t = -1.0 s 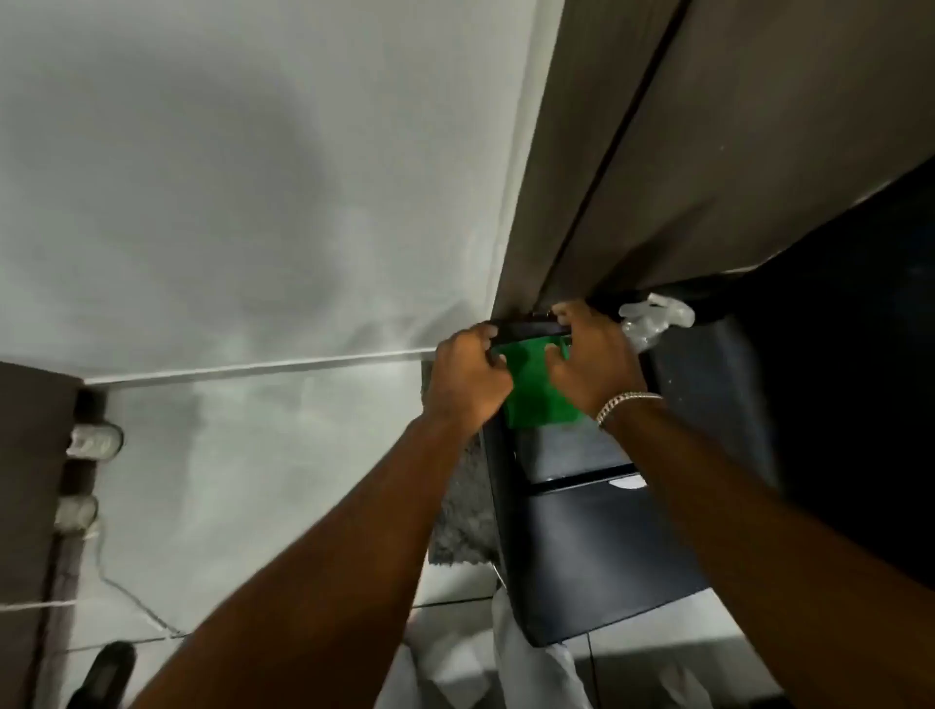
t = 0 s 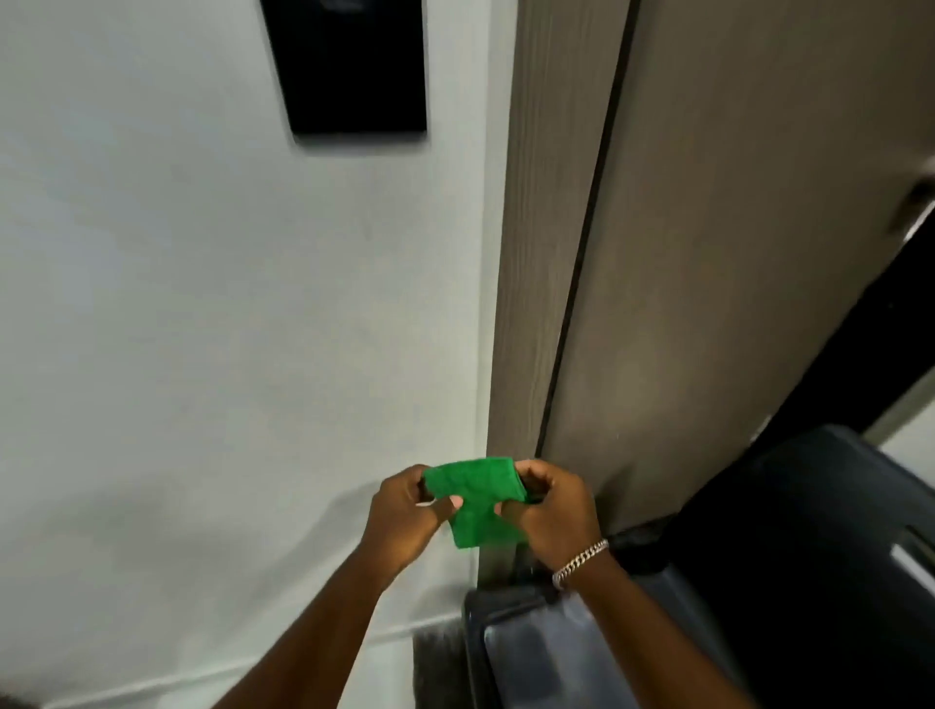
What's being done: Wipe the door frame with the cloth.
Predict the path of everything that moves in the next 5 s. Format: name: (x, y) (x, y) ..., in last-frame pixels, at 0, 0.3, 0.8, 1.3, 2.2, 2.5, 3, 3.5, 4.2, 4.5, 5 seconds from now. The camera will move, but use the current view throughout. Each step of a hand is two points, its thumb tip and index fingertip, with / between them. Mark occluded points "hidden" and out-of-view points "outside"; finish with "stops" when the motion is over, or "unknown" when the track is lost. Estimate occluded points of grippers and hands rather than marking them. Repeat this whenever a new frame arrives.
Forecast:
green cloth: (481, 498) (524, 205) outside outside outside outside outside outside hidden hidden hidden
left hand: (458, 500)/(454, 486) (491, 192)/(485, 156) outside unknown
right hand: (500, 509)/(499, 479) (554, 201)/(567, 147) outside outside unknown

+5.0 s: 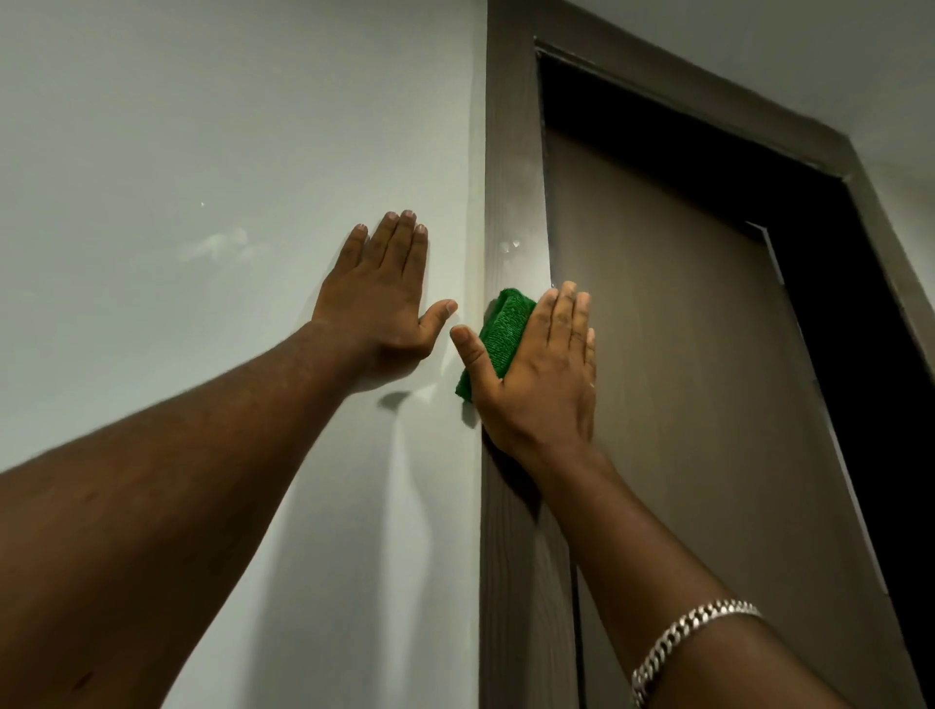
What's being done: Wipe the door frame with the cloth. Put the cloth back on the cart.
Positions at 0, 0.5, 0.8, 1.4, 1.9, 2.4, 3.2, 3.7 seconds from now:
green cloth: (507, 342) (496, 338) (493, 318) (507, 278) (500, 244) (479, 358) hidden hidden
left hand: (448, 297)/(417, 221) (448, 273)/(424, 200) (454, 257)/(425, 188) (451, 242)/(422, 175) (440, 208)/(433, 217) (455, 325)/(445, 274) unknown
right hand: (465, 332)/(557, 286) (457, 338)/(524, 269) (459, 325)/(515, 251) (472, 274)/(538, 226) (464, 246)/(521, 195) (475, 358)/(498, 280) unknown

